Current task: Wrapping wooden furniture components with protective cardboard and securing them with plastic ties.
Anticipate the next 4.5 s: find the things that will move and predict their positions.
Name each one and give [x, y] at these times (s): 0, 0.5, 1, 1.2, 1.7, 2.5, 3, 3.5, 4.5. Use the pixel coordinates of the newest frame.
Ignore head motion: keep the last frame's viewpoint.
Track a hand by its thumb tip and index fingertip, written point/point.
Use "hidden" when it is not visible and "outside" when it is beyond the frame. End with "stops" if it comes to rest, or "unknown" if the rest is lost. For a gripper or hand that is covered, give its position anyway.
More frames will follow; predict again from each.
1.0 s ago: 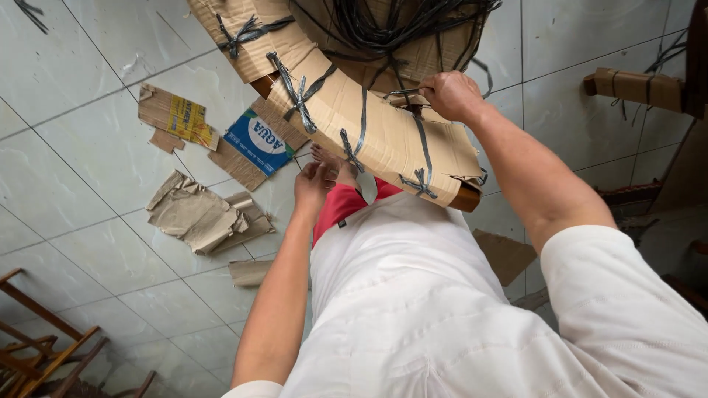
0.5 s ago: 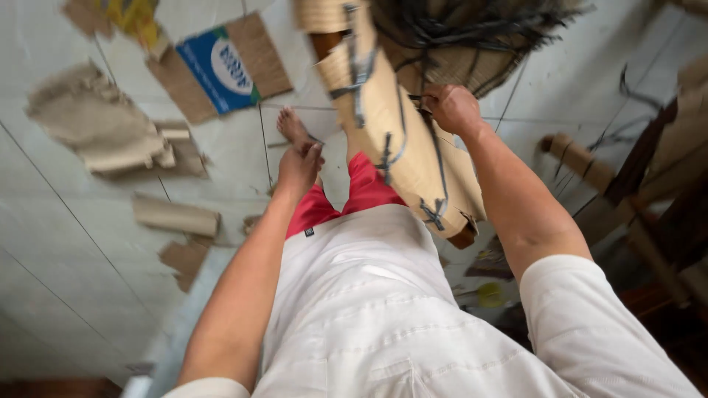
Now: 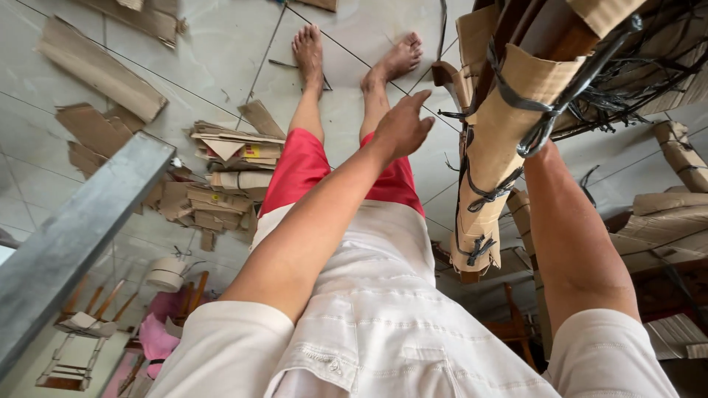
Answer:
black plastic tie strip: [460, 113] [438, 113] [532, 184] [512, 198] [456, 271] [493, 281] [485, 266] [496, 261] [508, 277]
left hand: [430, 119]/[428, 92] [417, 107]/[409, 115] [314, 172]/[310, 173] [316, 210]/[306, 206] [445, 311]/[432, 305] [506, 322]/[484, 321] [473, 271]/[505, 270] [481, 253]/[485, 243] [503, 272]/[496, 257]
right hand: [465, 111]/[466, 115] [499, 126]/[498, 132] [563, 212]/[544, 215] [532, 230]/[518, 230] [470, 257]/[472, 249] [475, 265]/[478, 263] [481, 259]/[478, 255] [507, 270]/[506, 272] [546, 297]/[539, 290]

